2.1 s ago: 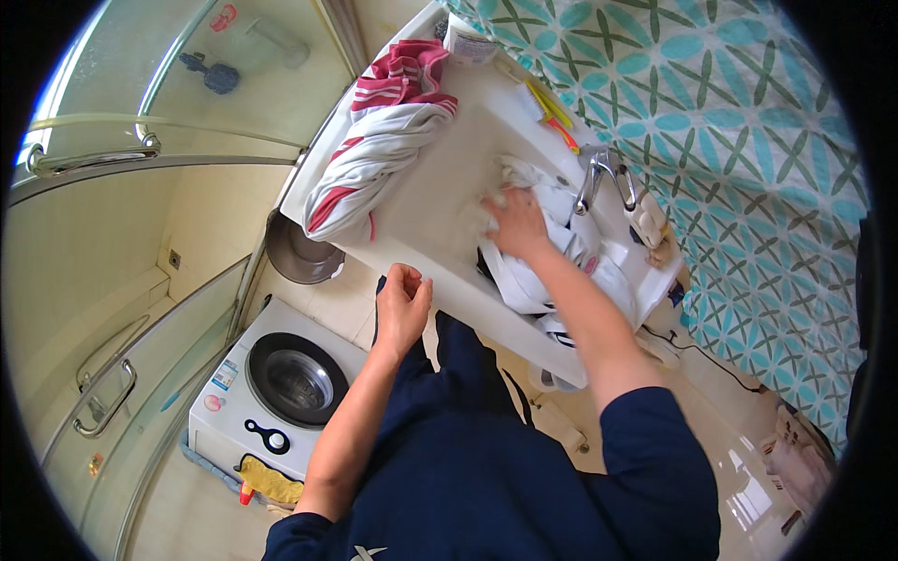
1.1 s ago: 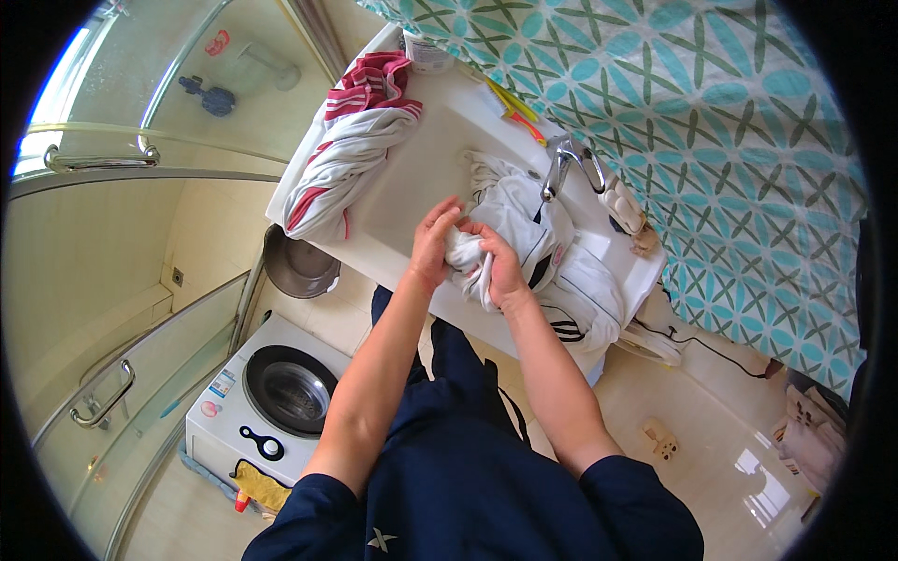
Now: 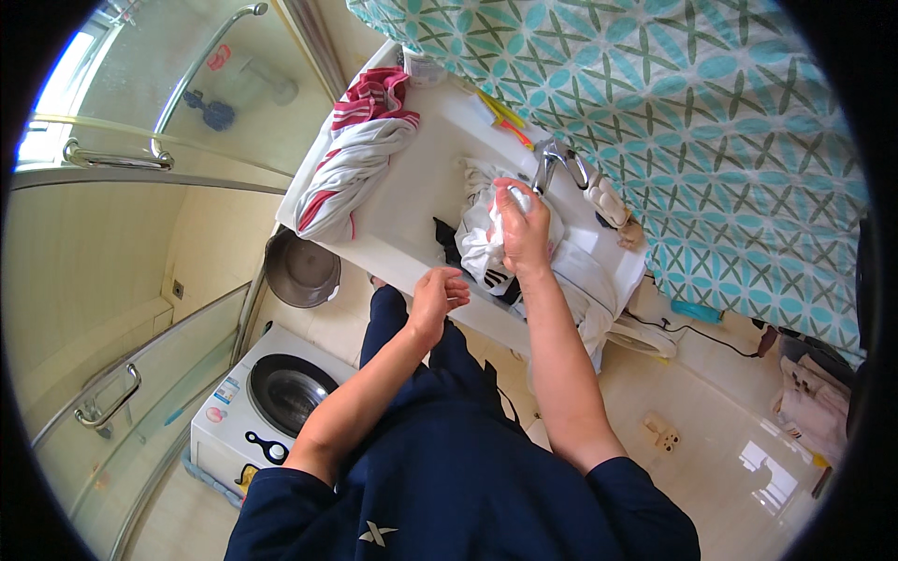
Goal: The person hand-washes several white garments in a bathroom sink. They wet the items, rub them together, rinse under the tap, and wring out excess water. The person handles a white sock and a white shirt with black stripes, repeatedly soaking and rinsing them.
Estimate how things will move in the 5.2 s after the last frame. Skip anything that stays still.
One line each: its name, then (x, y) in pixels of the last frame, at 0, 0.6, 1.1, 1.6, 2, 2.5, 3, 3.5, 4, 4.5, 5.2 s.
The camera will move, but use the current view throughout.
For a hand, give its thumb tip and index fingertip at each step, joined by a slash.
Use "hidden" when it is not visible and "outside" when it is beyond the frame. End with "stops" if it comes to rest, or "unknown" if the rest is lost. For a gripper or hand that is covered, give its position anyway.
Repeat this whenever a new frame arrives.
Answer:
white shirt with black collar and striped cuffs: (500, 236) (530, 245) (572, 272) (519, 275) (514, 261) (498, 232) stops
left hand: (442, 265)/(461, 274) (513, 205)/(530, 189) (605, 298)/(617, 168) (484, 288)/(503, 276) (497, 254)/(509, 252) (512, 226)/(508, 242) (495, 220)/(503, 224) (467, 217)/(465, 203) (528, 226)/(500, 220) (512, 223)/(493, 198) (510, 223)/(491, 220)
right hand: (500, 190)/(499, 184) (583, 286)/(586, 260) (575, 311)/(554, 276) (573, 305)/(563, 278) (555, 321)/(553, 288) (540, 231)/(525, 236) (527, 231)/(513, 222) (510, 293)/(519, 253) (522, 222)/(502, 238) (525, 219)/(498, 229) (522, 223)/(504, 229)

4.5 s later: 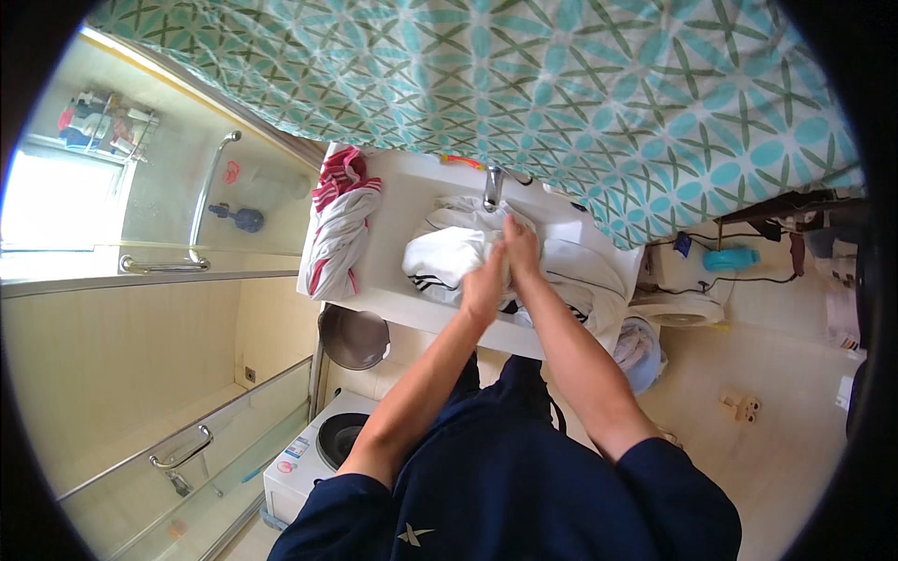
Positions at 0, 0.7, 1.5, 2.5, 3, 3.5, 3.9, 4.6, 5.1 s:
left hand: (485, 240)/(464, 225) (480, 241)/(469, 244) (476, 263)/(477, 255) (446, 232)/(471, 235) (448, 252)/(462, 241) (458, 246)/(495, 245) (457, 246)/(472, 246) (473, 252)/(473, 241) (450, 244)/(457, 239)
right hand: (489, 233)/(474, 250) (480, 237)/(474, 248) (491, 258)/(487, 247) (440, 254)/(453, 247) (475, 260)/(486, 232) (459, 251)/(470, 241) (469, 239)/(482, 230) (478, 247)/(464, 254) (469, 249)/(470, 252)

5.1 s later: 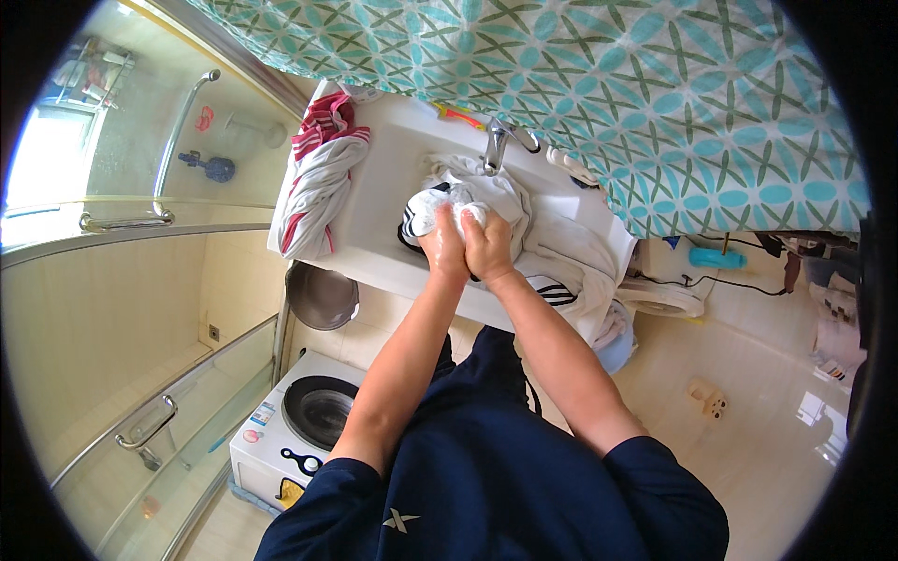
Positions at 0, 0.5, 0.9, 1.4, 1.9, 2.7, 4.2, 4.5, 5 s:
white shirt with black collar and striped cuffs: (469, 203) (460, 203) (443, 207) (449, 207) (458, 211) (465, 213) (465, 226) (464, 225) (448, 211)
left hand: (441, 206)/(448, 200) (436, 219)/(456, 211) (399, 207)/(424, 196) (422, 205)/(448, 207) (450, 204)/(466, 200) (422, 217)/(438, 209) (422, 247)/(438, 229) (422, 227)/(443, 210) (462, 177)/(476, 172)
right hand: (465, 213)/(463, 216) (450, 232)/(468, 195) (425, 264)/(443, 260) (463, 233)/(466, 211) (530, 279)/(530, 273) (557, 536)/(570, 531) (598, 385)/(602, 376) (583, 300)/(574, 290) (559, 168)/(538, 169)

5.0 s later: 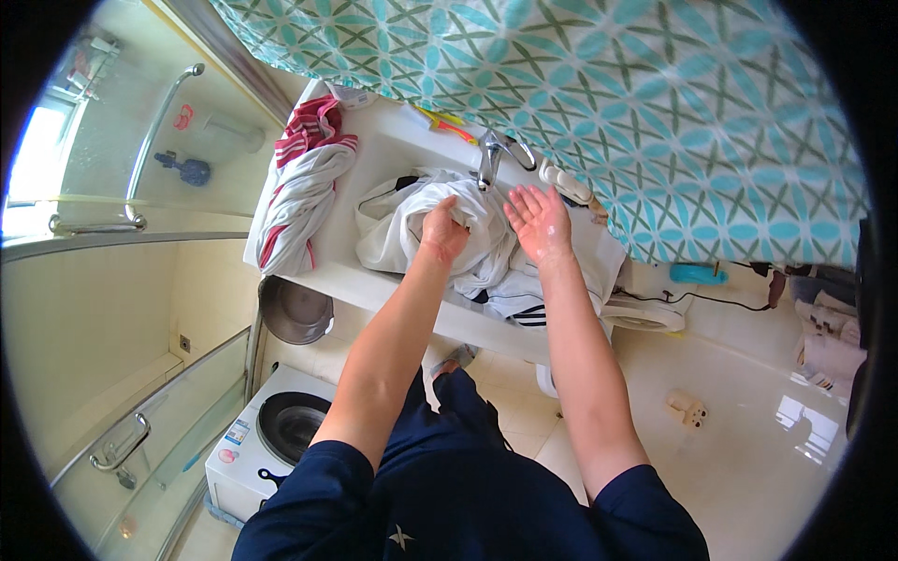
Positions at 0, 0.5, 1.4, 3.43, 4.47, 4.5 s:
white shirt with black collar and striped cuffs: (434, 227) (436, 227) (429, 224) (436, 223) (469, 234) (471, 228)
left hand: (450, 192)/(464, 188) (445, 185)/(469, 188) (445, 189)/(453, 196) (482, 199)/(493, 209) (430, 190)/(461, 191) (436, 181)/(464, 182)
right hand: (552, 186)/(528, 187) (554, 170)/(535, 163) (458, 183)/(461, 195) (499, 203)/(493, 195) (535, 217)/(517, 205) (541, 220)/(519, 206)

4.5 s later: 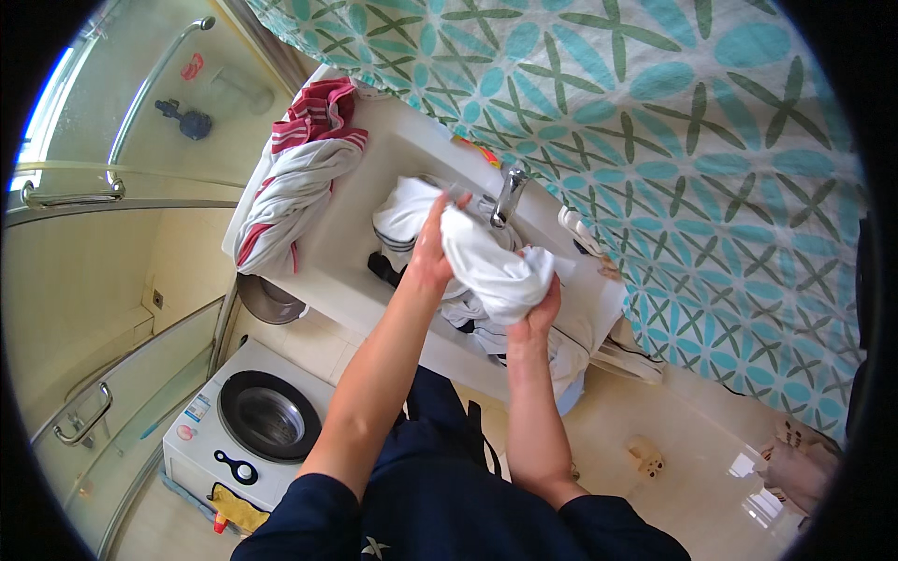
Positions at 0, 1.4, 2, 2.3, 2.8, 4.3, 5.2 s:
white shirt with black collar and striped cuffs: (473, 255) (441, 231) (440, 228) (440, 225) (450, 235) (449, 258) (452, 246)
left hand: (446, 196)/(475, 202) (463, 213)/(479, 223) (489, 234)/(482, 199) (486, 229)/(484, 217) (452, 202)/(475, 200) (404, 243)/(427, 239) (407, 237)/(433, 242)
right hand: (548, 263)/(529, 244) (482, 226)/(469, 214) (497, 215)/(471, 201) (491, 229)/(474, 224) (509, 248)/(534, 222) (427, 294)/(454, 245) (423, 255)/(424, 261)

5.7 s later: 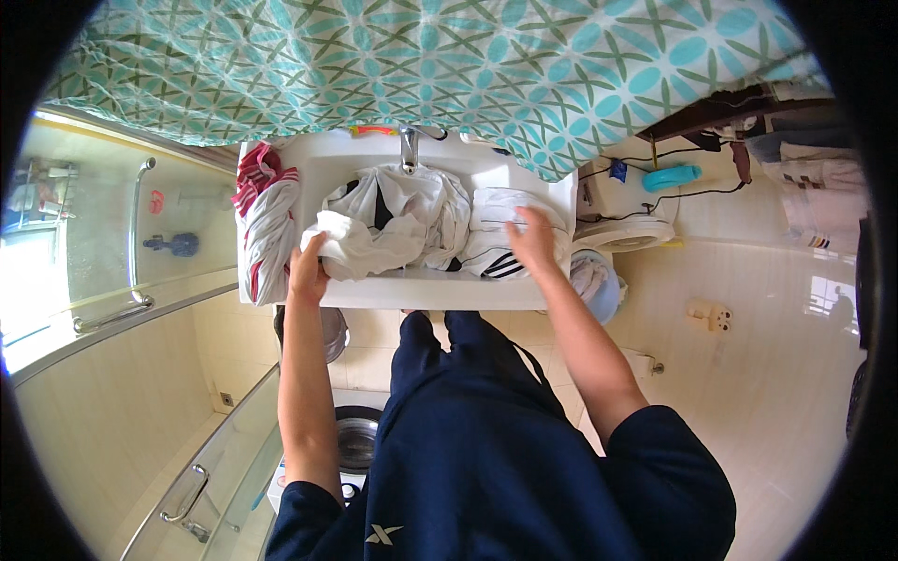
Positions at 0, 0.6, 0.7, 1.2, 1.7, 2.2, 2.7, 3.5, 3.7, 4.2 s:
white shirt with black collar and striped cuffs: (391, 222) (392, 217) (392, 217) (392, 217) (392, 217) (392, 217) (392, 217) (392, 217) (392, 217) (420, 221)
cream panelled door: hidden (652, 556) (652, 556) (652, 556) (601, 534) (584, 505) hidden hidden hidden hidden
left hand: (321, 234)/(328, 231) (391, 278)/(384, 273) (388, 279)/(380, 273) (367, 258)/(356, 257) (366, 300)/(341, 291) (381, 319)/(368, 314) (392, 309)/(390, 306) (361, 268)/(357, 254) (368, 240)/(355, 212) (413, 224)/(386, 205)
right hand: (506, 223)/(518, 208) (541, 308)/(552, 286) (550, 374)/(561, 356) outside/(544, 560) outside (555, 552)/(560, 548) (543, 361)/(544, 348) (519, 226)/(526, 201) (517, 226)/(523, 210) (552, 224)/(555, 218)

